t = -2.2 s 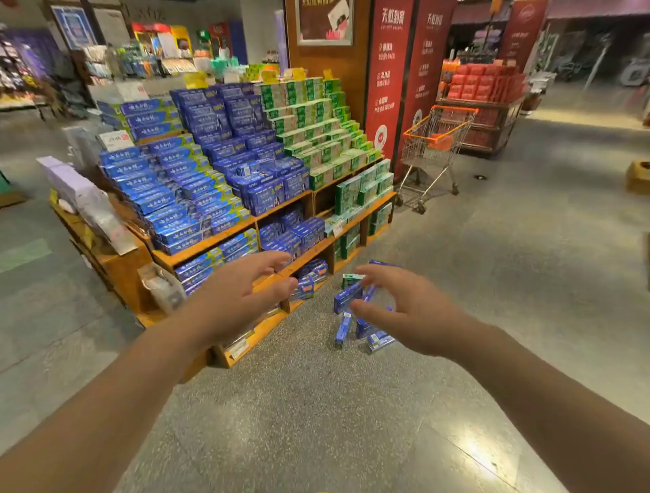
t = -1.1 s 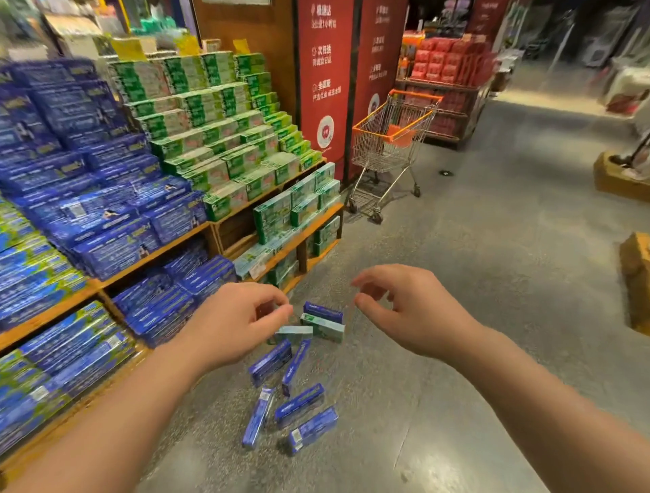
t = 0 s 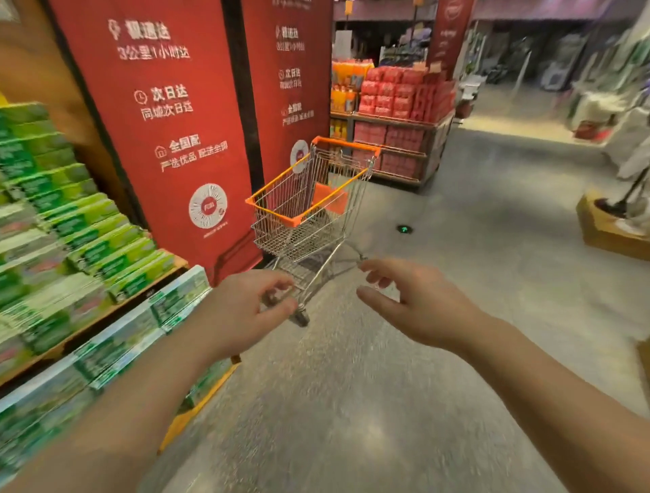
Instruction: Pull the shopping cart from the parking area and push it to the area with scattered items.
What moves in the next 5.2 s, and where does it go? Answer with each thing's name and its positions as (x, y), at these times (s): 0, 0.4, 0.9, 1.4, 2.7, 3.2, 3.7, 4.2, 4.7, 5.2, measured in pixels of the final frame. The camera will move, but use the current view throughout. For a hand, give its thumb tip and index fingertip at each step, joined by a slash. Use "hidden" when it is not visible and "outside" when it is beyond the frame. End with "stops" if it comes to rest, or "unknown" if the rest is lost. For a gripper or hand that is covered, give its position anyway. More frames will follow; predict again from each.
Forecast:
shopping cart with orange trim: (308, 211) (308, 211) (308, 211) (308, 211) (316, 195) (315, 198) (323, 192) (347, 196) (373, 209) (394, 239)
left hand: (298, 298)/(298, 280) (372, 174)/(361, 167) (395, 126)/(389, 123) (401, 113)/(391, 112) (360, 137)/(357, 144) (356, 148)/(362, 153) (361, 149)/(367, 150) (375, 154)/(380, 159) (392, 167)/(404, 172) (410, 186)/(429, 199)
right hand: (359, 289)/(357, 266) (402, 163)/(395, 158) (412, 115)/(407, 112) (410, 97)/(404, 95) (346, 130)/(337, 132) (348, 137)/(339, 149) (344, 147)/(338, 146) (356, 151)/(350, 152) (374, 164)/(367, 163) (393, 193)/(383, 193)

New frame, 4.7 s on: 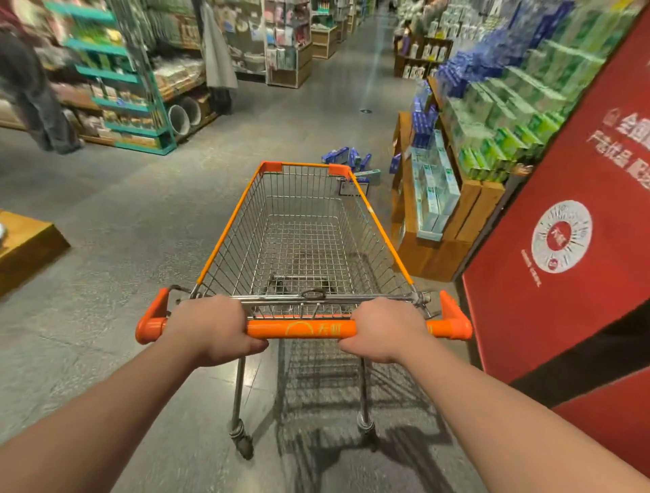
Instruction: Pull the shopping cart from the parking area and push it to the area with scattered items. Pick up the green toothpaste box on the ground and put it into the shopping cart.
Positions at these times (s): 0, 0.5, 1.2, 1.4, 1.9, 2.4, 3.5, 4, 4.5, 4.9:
shopping cart with orange trim: (305, 249) (277, 194) (267, 147) (265, 136) (267, 114) (276, 98) (285, 88) (265, 139) stops
left hand: (271, 340)/(229, 333) (237, 198)/(200, 201) (218, 113)/(202, 119) (220, 101)/(202, 104) (233, 75)/(218, 82) (244, 59)/(231, 66) (258, 46)/(250, 52) (293, 35)/(297, 41) (338, 53)/(340, 57) (358, 81)/(360, 84)
right hand: (341, 339)/(368, 338) (270, 205)/(291, 209) (242, 123)/(255, 127) (242, 110)/(253, 114) (246, 83)/(259, 88) (254, 66)/(266, 72) (268, 48)/(276, 58) (298, 34)/(304, 40) (345, 51)/(353, 57) (365, 77)/(372, 80)

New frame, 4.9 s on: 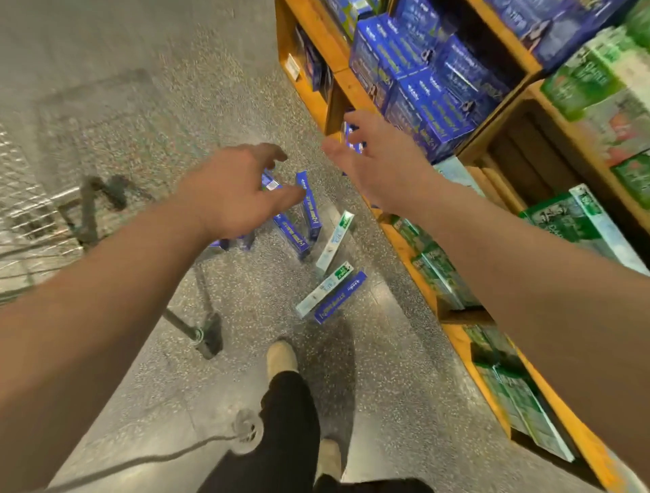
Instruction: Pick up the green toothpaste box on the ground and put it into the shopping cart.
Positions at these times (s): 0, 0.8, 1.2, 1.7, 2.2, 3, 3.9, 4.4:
green Darlie toothpaste box: (325, 290) (325, 290) (326, 289) (327, 277) (333, 235) outside outside outside
green Darlie toothpaste box: (334, 242) (334, 242) (334, 243) (334, 236) (336, 194) outside hidden outside
left hand: (305, 186)/(287, 153) (333, 271)/(319, 262) (332, 291)/(317, 286) (327, 284)/(320, 280) (326, 250)/(322, 230) outside outside outside
right hand: (325, 136)/(345, 110) (333, 237)/(332, 220) (335, 250)/(320, 243) (337, 239)/(324, 237) (330, 208)/(319, 195) outside outside outside

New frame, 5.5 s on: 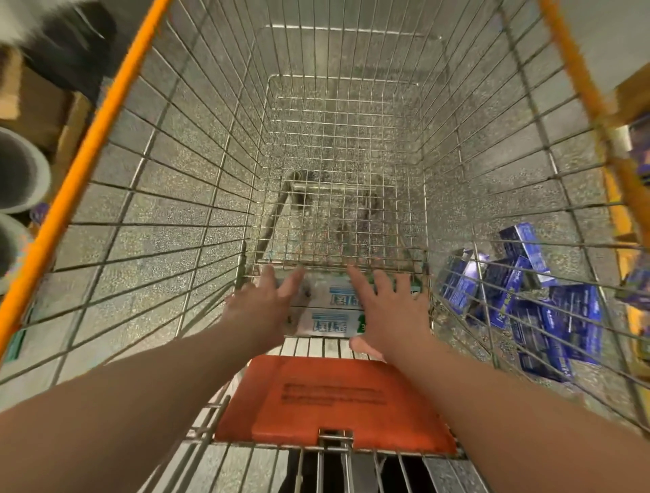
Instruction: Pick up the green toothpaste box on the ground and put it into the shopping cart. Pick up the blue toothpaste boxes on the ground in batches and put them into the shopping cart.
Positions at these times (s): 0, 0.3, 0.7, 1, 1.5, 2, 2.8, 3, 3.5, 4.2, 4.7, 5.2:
blue 2+1 toothpaste box: (594, 473) (594, 473) (594, 473) (594, 473) (594, 473) (594, 473) (594, 473) (594, 473) (585, 469) outside outside hidden
blue 2+1 toothpaste box: (538, 341) (538, 341) (538, 341) (538, 341) (538, 341) (538, 341) (538, 341) (538, 341) (546, 336) (618, 376) outside hidden
left hand: (272, 327)/(298, 263) (287, 347)/(294, 286) (322, 338)/(298, 284) (410, 261)/(370, 212) unknown
right hand: (346, 337)/(355, 260) (367, 334)/(350, 281) (340, 320)/(352, 272) (412, 255)/(417, 219) unknown

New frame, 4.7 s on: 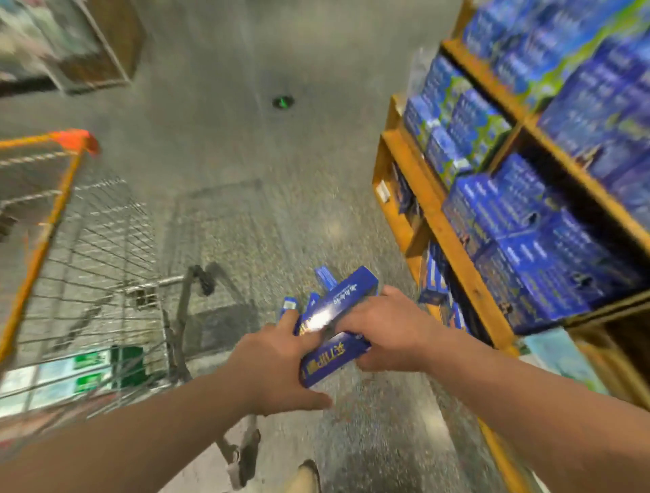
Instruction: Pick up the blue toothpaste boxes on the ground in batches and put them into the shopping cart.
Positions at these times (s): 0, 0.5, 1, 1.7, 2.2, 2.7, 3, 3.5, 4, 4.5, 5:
blue 2+1 toothpaste box: (340, 353) (1, 345) hidden outside outside (26, 327) (41, 331) (29, 353) (34, 351) stops
blue 2+1 toothpaste box: (330, 307) (38, 226) outside outside outside (42, 310) (54, 313) (40, 336) stops
left hand: (336, 409)/(316, 350) outside/(31, 298) unknown
right hand: (358, 358)/(345, 340) (116, 369)/outside unknown

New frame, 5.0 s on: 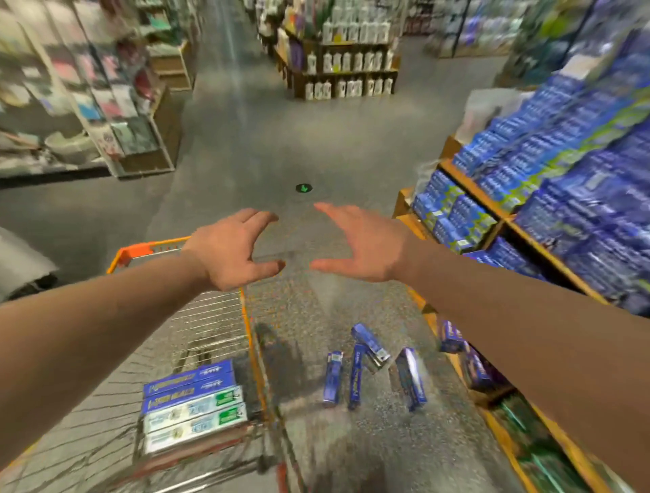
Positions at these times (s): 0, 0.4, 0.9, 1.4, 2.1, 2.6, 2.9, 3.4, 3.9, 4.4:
blue 2+1 toothpaste box: (410, 377) (410, 377) (410, 377) (410, 377) (410, 377) (414, 378) (418, 368) (415, 346) (384, 326) (383, 329)
left hand: (287, 264)/(275, 218) (433, 275)/(409, 224) (450, 228)/(437, 197) (420, 268)/(407, 253) (386, 333)/(378, 318) (386, 343)/(382, 326) (398, 353)/(400, 331) (398, 344)/(393, 328) (366, 341)/(347, 329) (360, 358)/(354, 336)
right hand: (310, 262)/(317, 204) (458, 258)/(457, 202) (464, 228)/(466, 193) (428, 268)/(430, 250) (396, 350)/(406, 345) (406, 364)/(408, 346) (404, 359)/(399, 336) (403, 346)/(408, 338) (378, 326)/(387, 324) (378, 326)/(381, 319)

